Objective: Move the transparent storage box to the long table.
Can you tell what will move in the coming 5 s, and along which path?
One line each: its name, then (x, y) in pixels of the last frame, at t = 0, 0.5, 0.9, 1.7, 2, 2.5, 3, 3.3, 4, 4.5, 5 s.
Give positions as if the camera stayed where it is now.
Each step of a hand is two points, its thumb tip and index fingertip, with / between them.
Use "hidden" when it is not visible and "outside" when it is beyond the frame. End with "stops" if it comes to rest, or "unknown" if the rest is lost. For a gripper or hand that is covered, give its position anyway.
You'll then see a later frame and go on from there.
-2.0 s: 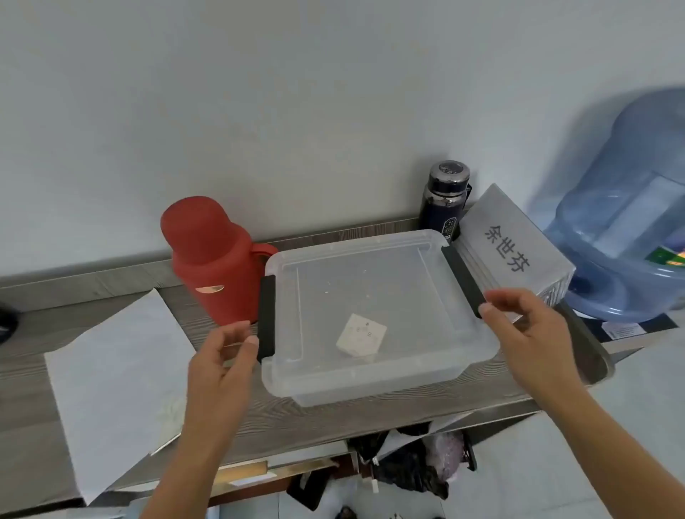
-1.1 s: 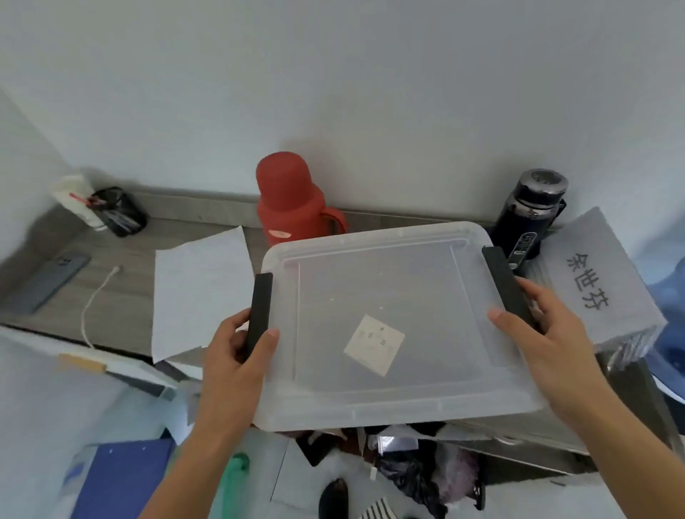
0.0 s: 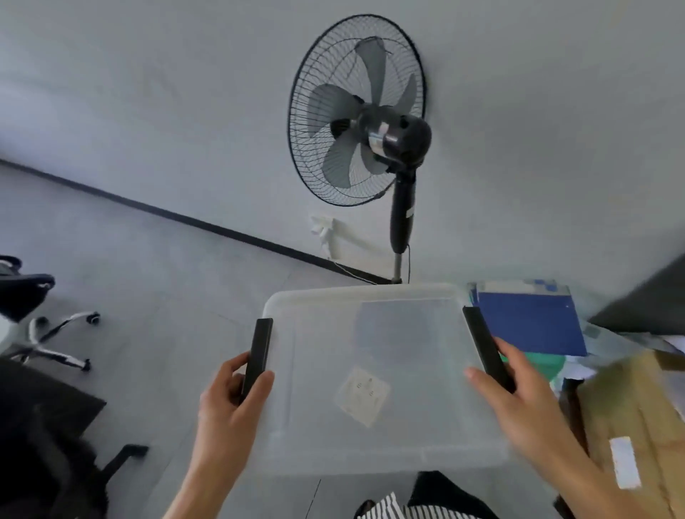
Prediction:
transparent storage box with black latches: (376, 382) (246, 273) (164, 251) (63, 157) (27, 137) outside outside outside outside outside outside
transparent storage box lid: (376, 371) (240, 264) (158, 244) (58, 152) (22, 133) outside outside outside outside outside outside
small white box with display: (363, 396) (245, 285) (166, 260) (62, 165) (27, 144) outside outside outside outside outside outside
left hand: (268, 375)/(263, 355) (161, 297)/(148, 290) (87, 277)/(72, 277) outside outside outside outside outside outside outside outside
right hand: (463, 368)/(475, 337) (295, 226)/(297, 210) (202, 207)/(202, 196) (92, 130)/(100, 127) (54, 112)/(58, 110) outside outside outside outside outside outside

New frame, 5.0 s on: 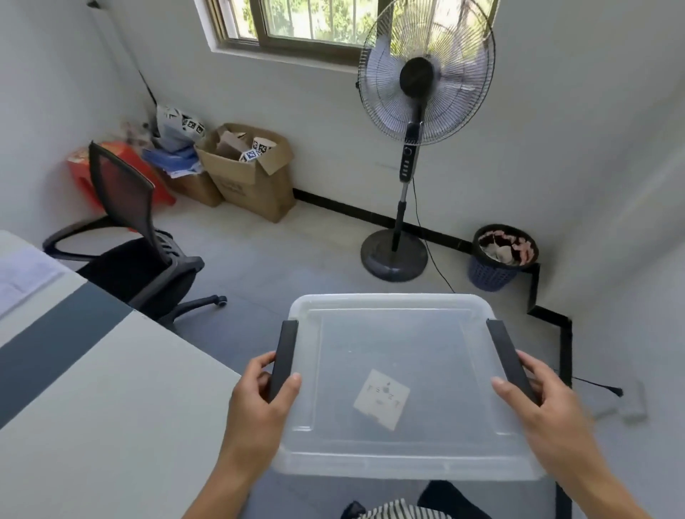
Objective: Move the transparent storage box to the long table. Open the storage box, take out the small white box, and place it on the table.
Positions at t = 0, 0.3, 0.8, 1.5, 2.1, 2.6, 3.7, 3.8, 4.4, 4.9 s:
transparent storage box with black latches: (398, 386) (346, 287) (234, 236) (103, 292) (98, 365) (101, 380) stops
transparent storage box lid: (398, 378) (347, 289) (235, 243) (109, 307) (108, 385) (110, 395) outside outside outside outside
small white box with display: (382, 399) (339, 311) (242, 262) (128, 316) (126, 381) (127, 395) stops
left hand: (302, 375)/(287, 357) (272, 293)/(263, 281) (180, 273)/(163, 272) (79, 347)/(60, 369) (118, 404)/(113, 442) (130, 416)/(126, 450) (6, 483)/outside outside (124, 441)/(128, 464) (123, 441)/(128, 464)
right hand: (492, 381)/(501, 349) (406, 267)/(410, 248) (268, 197)/(262, 185) (102, 240)/(86, 240) (57, 325)/(32, 337) (61, 335)/(63, 340) outside outside outside outside

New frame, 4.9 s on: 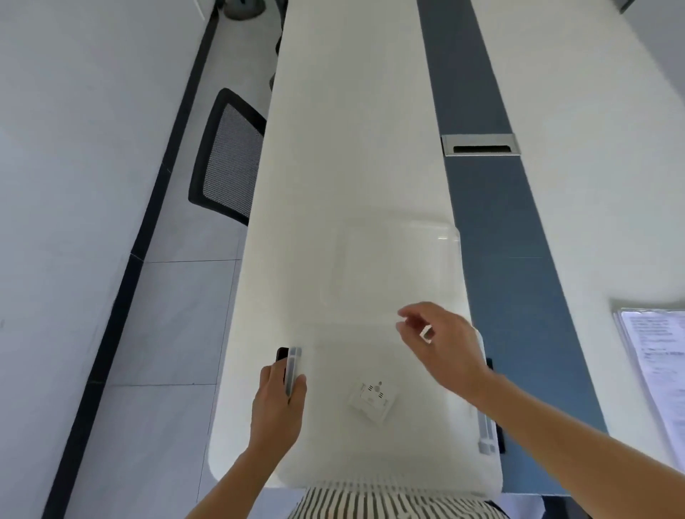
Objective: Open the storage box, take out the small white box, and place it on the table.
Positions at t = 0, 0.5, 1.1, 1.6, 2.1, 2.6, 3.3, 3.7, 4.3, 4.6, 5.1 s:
small white box with display: (372, 397) (372, 397) (367, 425) (362, 445) (364, 433) (386, 408) (490, 402) (528, 373) (548, 269) stops
left hand: (300, 372)/(291, 358) (301, 377)/(289, 360) (351, 445)/(354, 393) (345, 489)/(348, 410) (353, 480)/(351, 396) (369, 481)/(360, 389) (498, 464)/(497, 385) (526, 402)/(526, 365) (456, 325)/(425, 323) (453, 322)/(427, 323) (400, 312)/(386, 303)
right hand: (401, 324)/(398, 315) (367, 425)/(381, 375) (367, 467)/(370, 385) (361, 486)/(370, 411) (393, 437)/(382, 445) (407, 452)/(390, 426) (518, 443)/(511, 396) (564, 413)/(560, 344) (544, 269)/(572, 267) (542, 261)/(575, 265) (462, 282)/(472, 289)

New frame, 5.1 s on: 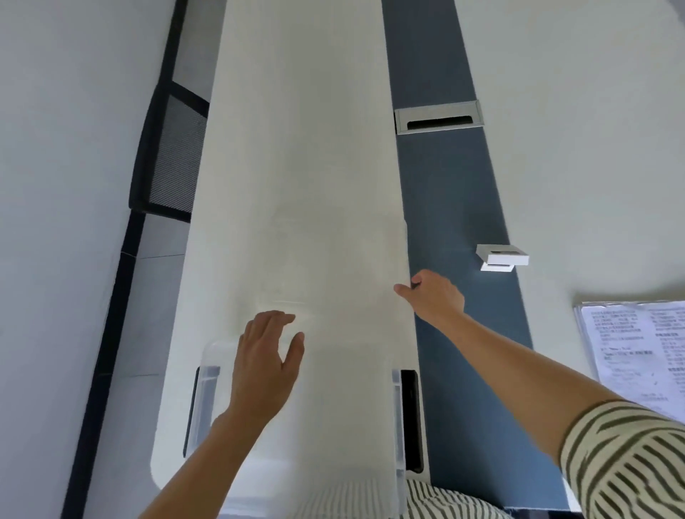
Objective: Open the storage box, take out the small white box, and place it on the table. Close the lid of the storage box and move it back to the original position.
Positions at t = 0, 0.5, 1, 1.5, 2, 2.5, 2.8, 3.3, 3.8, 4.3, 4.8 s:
transparent storage box with black latches: (303, 426) (303, 426) (303, 426) (303, 426) (303, 426) (303, 426) (303, 426) (295, 422) (293, 426) outside outside
transparent storage box lid: (334, 268) (338, 279) (322, 266) (298, 418) (299, 434) (309, 417) (304, 416) (298, 412) (294, 416) (233, 513) outside
left hand: (300, 334)/(295, 321) (217, 402)/(197, 381) (208, 398)/(198, 380) (171, 421)/(182, 427) (189, 449)/(182, 440) (197, 424)/(185, 394) (200, 414)/(196, 413) (196, 411)/(197, 408) (195, 423)/(192, 404) outside outside
right hand: (399, 284)/(415, 289) (415, 290)/(422, 302) (406, 277)/(407, 281) (392, 429)/(383, 430) (387, 455)/(410, 471) (382, 433)/(422, 402) (374, 421)/(396, 432) (379, 421)/(402, 430) (369, 430)/(395, 429) (291, 518)/(302, 453) outside

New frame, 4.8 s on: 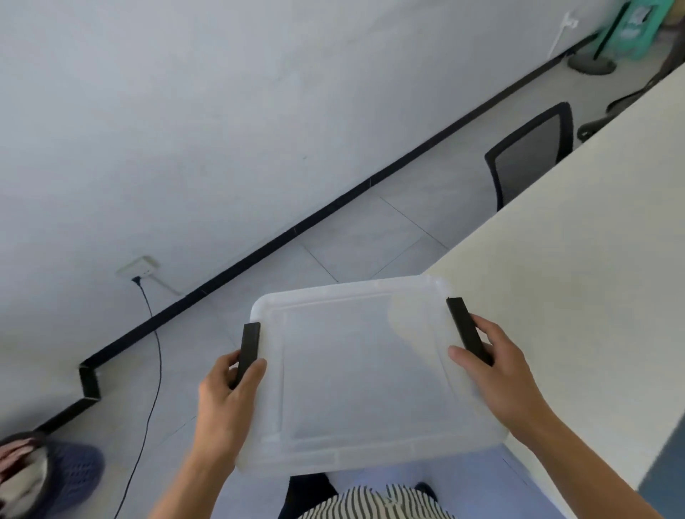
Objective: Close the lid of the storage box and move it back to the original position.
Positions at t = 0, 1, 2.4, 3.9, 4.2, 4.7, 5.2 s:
transparent storage box with black latches: (362, 377) (319, 172) (507, 19) outside outside outside outside
transparent storage box lid: (362, 368) (315, 149) outside outside outside outside outside
left hand: (262, 359)/(258, 349) (261, 127)/(260, 127) outside outside outside outside outside
right hand: (450, 348)/(458, 316) (367, 153)/(382, 147) outside outside outside outside outside

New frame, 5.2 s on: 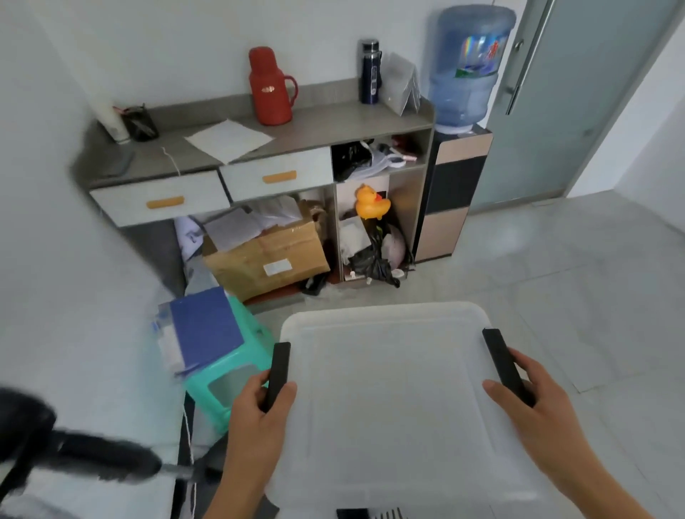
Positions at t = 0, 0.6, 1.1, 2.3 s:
transparent storage box with black latches: (398, 409) (389, 205) (364, 130) (337, 91)
transparent storage box lid: (398, 400) (389, 201) (364, 127) (336, 88)
left hand: (292, 380)/(286, 368) (329, 192)/(322, 190) (316, 126)/(312, 124) (299, 86)/(296, 85)
right hand: (485, 382)/(494, 348) (437, 190)/(444, 180) (399, 116)/(404, 108) (365, 79)/(370, 79)

